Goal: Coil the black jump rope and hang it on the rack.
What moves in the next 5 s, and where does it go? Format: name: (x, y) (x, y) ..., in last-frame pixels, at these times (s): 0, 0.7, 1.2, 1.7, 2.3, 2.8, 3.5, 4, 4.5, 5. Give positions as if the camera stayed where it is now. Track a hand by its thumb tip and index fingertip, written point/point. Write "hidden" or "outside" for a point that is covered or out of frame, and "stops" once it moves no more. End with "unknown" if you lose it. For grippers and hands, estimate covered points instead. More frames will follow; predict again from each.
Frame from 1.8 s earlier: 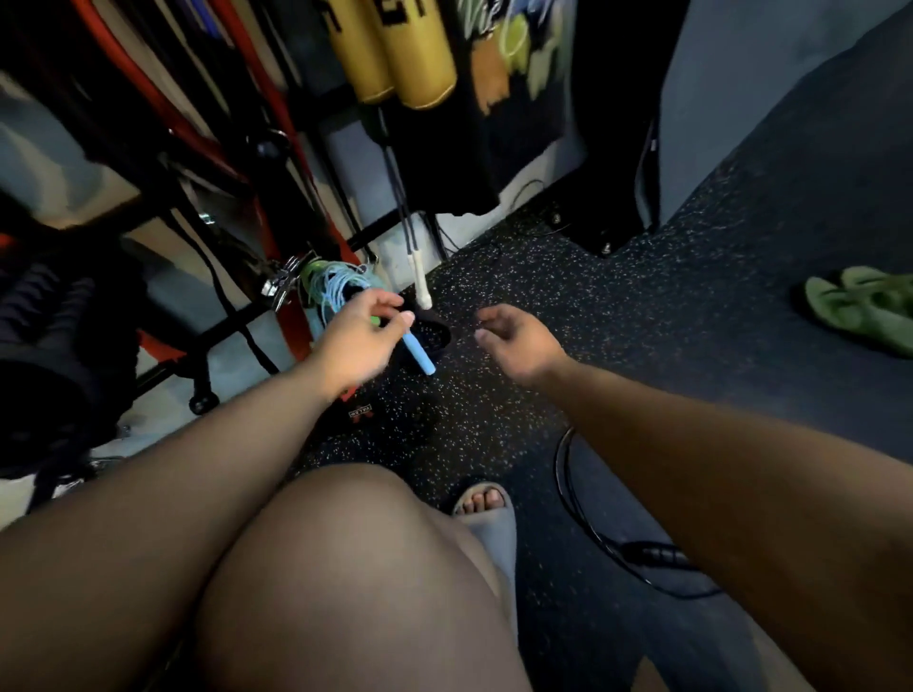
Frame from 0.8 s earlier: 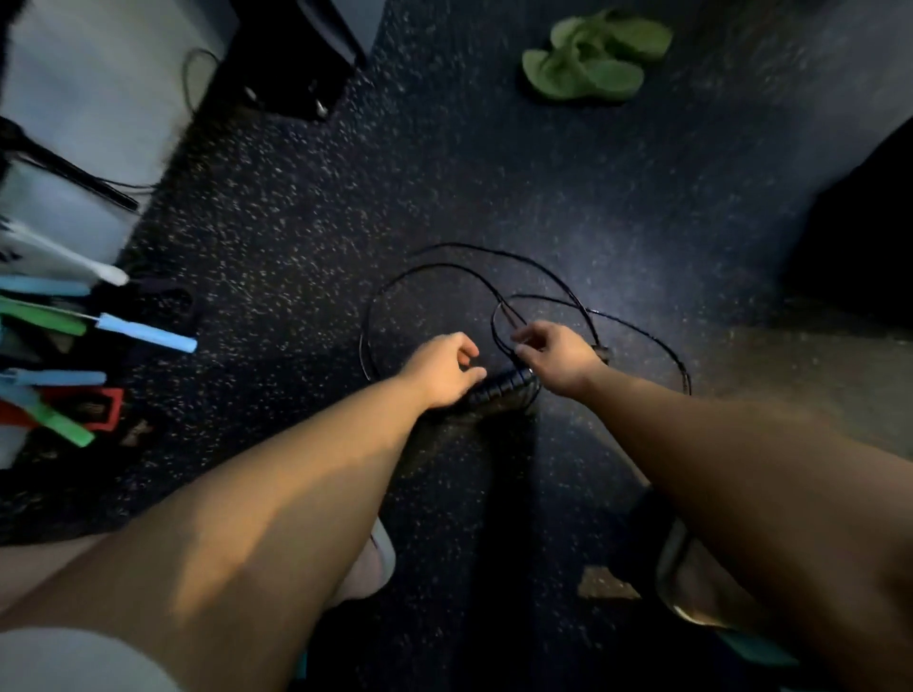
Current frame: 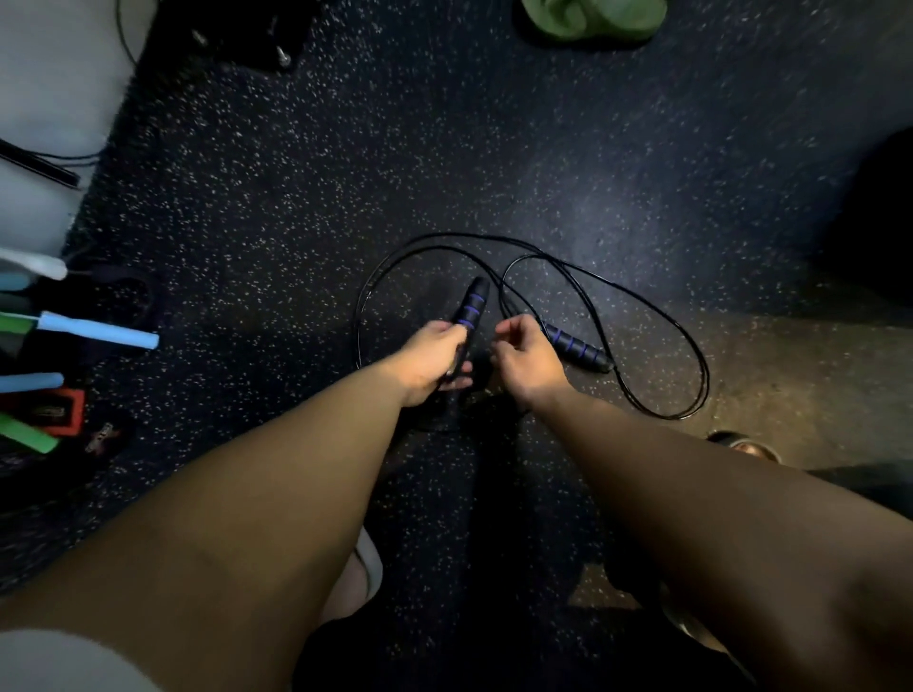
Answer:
black jump rope: (514, 317) (441, 340) (537, 403) (721, 359) (736, 293) (608, 273) (703, 377) (637, 265) (765, 358) (748, 354)
left hand: (464, 335)/(469, 337) (322, 188)/(354, 192) outside unknown
right hand: (497, 347)/(494, 336) (467, 246)/(451, 282) outside unknown

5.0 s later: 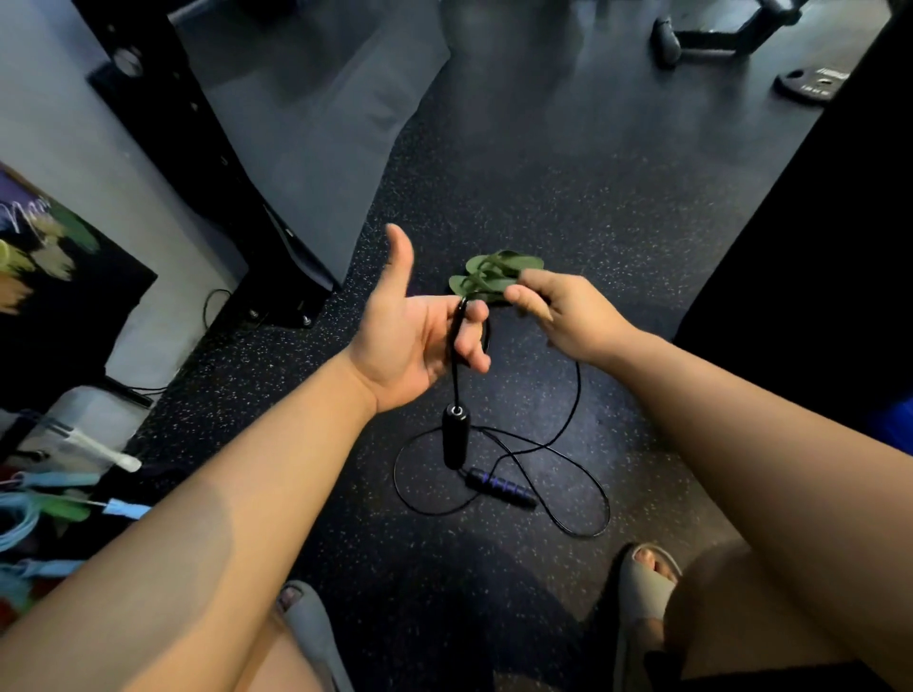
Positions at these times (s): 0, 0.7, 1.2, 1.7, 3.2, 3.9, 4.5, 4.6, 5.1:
black jump rope: (478, 425) (459, 409) (485, 449) (472, 420) (476, 420) (469, 403) (459, 402) (466, 430) (480, 421)
left hand: (400, 232)/(486, 331) (302, 231)/(433, 256) (443, 267)/(487, 392) (363, 213)/(470, 305) (395, 234)/(494, 340) (308, 227)/(444, 263) (413, 264)/(478, 349) (439, 280)/(492, 389) (417, 244)/(497, 350)
right hand: (507, 290)/(525, 310) (441, 357)/(469, 375) (464, 360)/(491, 337) (494, 316)/(506, 343) (498, 314)/(516, 340) (475, 344)/(481, 379) (445, 366)/(456, 367) (448, 366)/(460, 360) (498, 308)/(510, 322)

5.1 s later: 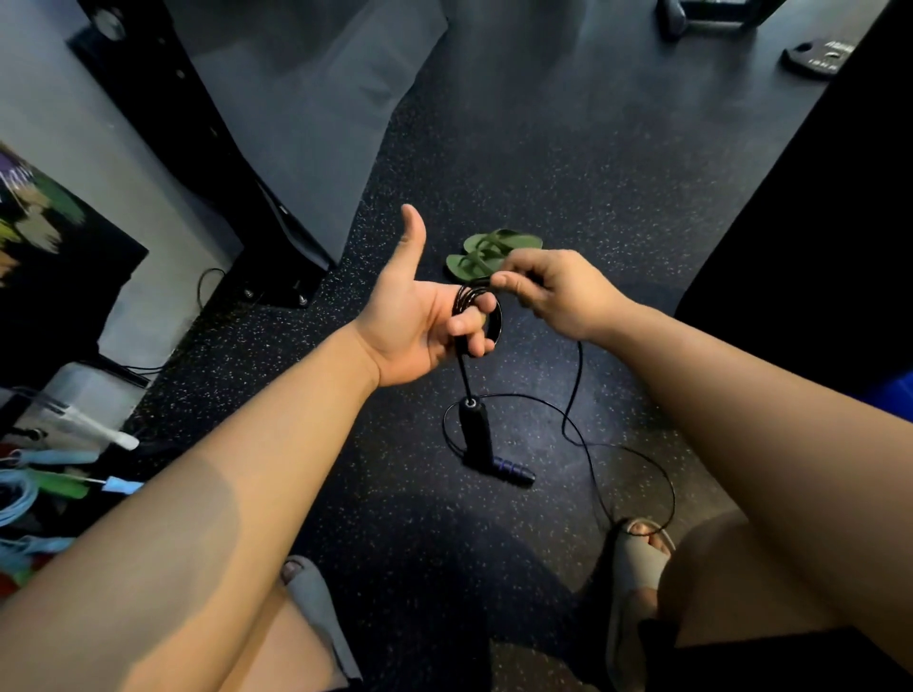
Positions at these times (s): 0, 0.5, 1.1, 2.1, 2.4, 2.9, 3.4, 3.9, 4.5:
black jump rope: (478, 392) (454, 353) (446, 365) (443, 327) (444, 394) (444, 351) (449, 335) (423, 335) (452, 347)
left hand: (413, 210)/(495, 320) (323, 189)/(461, 232) (402, 227)/(460, 333) (314, 192)/(447, 237) (430, 230)/(458, 305) (406, 207)/(468, 344) (302, 190)/(460, 245) (339, 215)/(477, 305) (355, 193)/(481, 317)
right hand: (496, 280)/(509, 294) (489, 321)/(490, 349) (431, 337)/(451, 338) (466, 338)/(475, 362) (441, 349)/(452, 357) (474, 291)/(484, 296) (460, 327)/(466, 347) (436, 337)/(448, 335) (474, 286)/(485, 318)

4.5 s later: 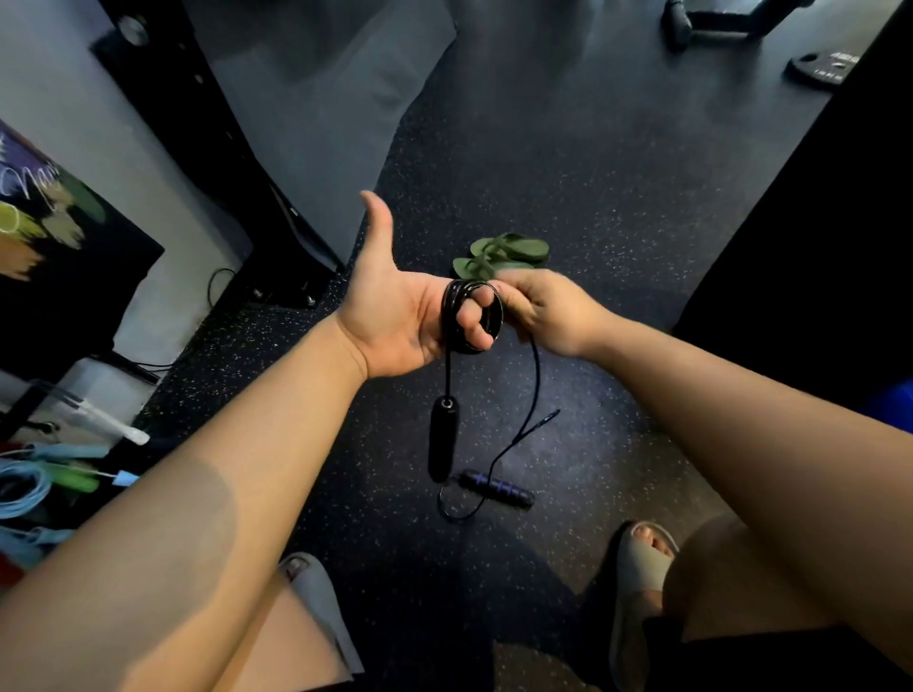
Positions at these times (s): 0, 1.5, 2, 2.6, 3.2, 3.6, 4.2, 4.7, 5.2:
black jump rope: (464, 342) (467, 350) (425, 287) (441, 335) (468, 338) (419, 270) (424, 311) (440, 320) (448, 289)
left hand: (374, 192)/(493, 314) (390, 193)/(486, 321) (286, 189)/(441, 205) (410, 223)/(475, 332) (353, 189)/(475, 316) (270, 182)/(428, 209) (360, 213)/(469, 280) (344, 213)/(471, 276) (308, 191)/(468, 234)
right hand: (485, 285)/(496, 316) (485, 283)/(503, 308) (476, 343)/(485, 366) (486, 326)/(472, 332) (550, 196)/(526, 256) (494, 273)/(495, 318) (450, 326)/(461, 336) (474, 329)/(484, 338) (490, 345)/(496, 355)

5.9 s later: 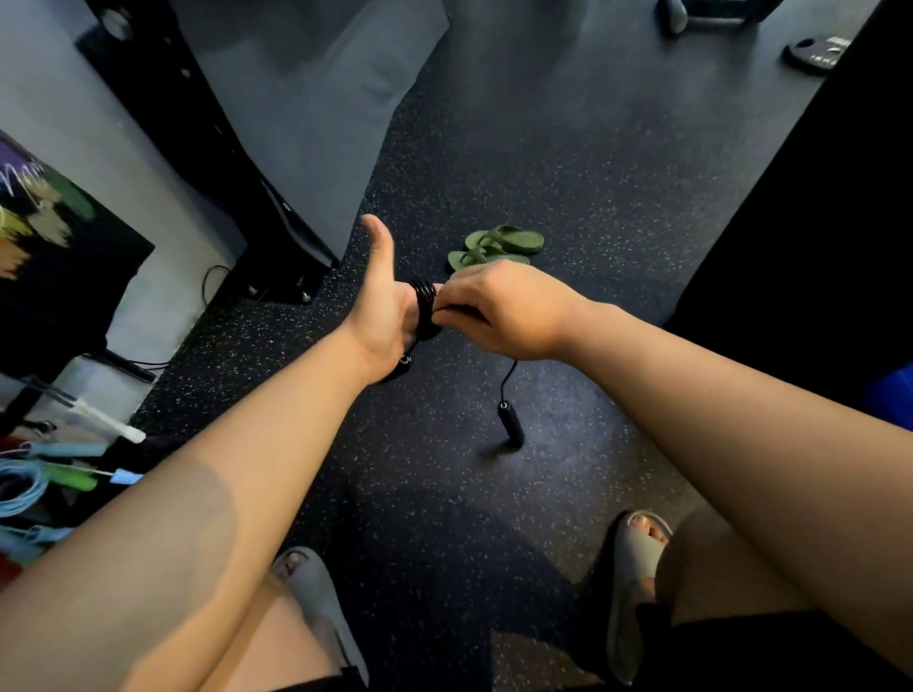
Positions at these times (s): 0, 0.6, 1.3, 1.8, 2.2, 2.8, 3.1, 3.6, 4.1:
black jump rope: (425, 314) (397, 266) (446, 350) (434, 293) (404, 289) (446, 346) (426, 287) (375, 264) (431, 350)
left hand: (362, 225)/(477, 315) (256, 192)/(371, 210) (413, 222)/(460, 368) (312, 185)/(470, 259) (343, 203)/(437, 252) (404, 217)/(476, 362) (307, 175)/(460, 273) (251, 198)/(388, 209) (404, 231)/(469, 369)
right hand: (439, 321)/(442, 324) (441, 346)/(449, 354) (440, 311)/(467, 302) (451, 322)/(465, 351) (443, 339)/(452, 348) (468, 286)/(468, 301) (470, 292)/(482, 346) (437, 354)/(441, 375) (440, 322)/(452, 310)

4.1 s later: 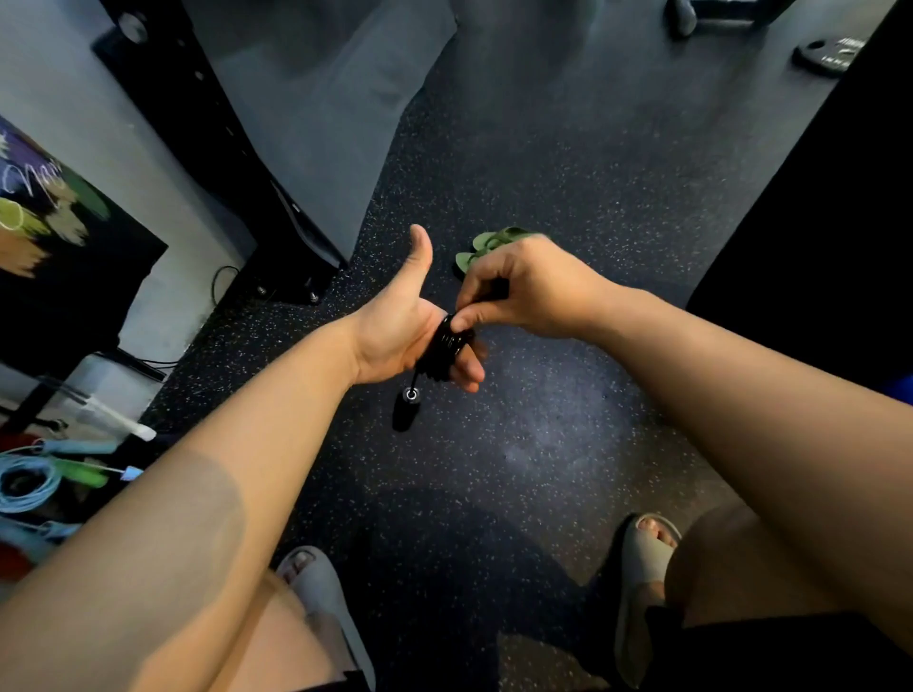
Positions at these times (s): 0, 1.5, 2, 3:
black jump rope: (444, 350) (200, 375) (57, 512) (25, 486)
left hand: (417, 230)/(480, 369) (179, 375)/(193, 343) (32, 515)/(23, 502) outside
right hand: (453, 322)/(464, 309) (201, 357)/(210, 360) (59, 496)/(67, 504) (39, 464)/(16, 463)

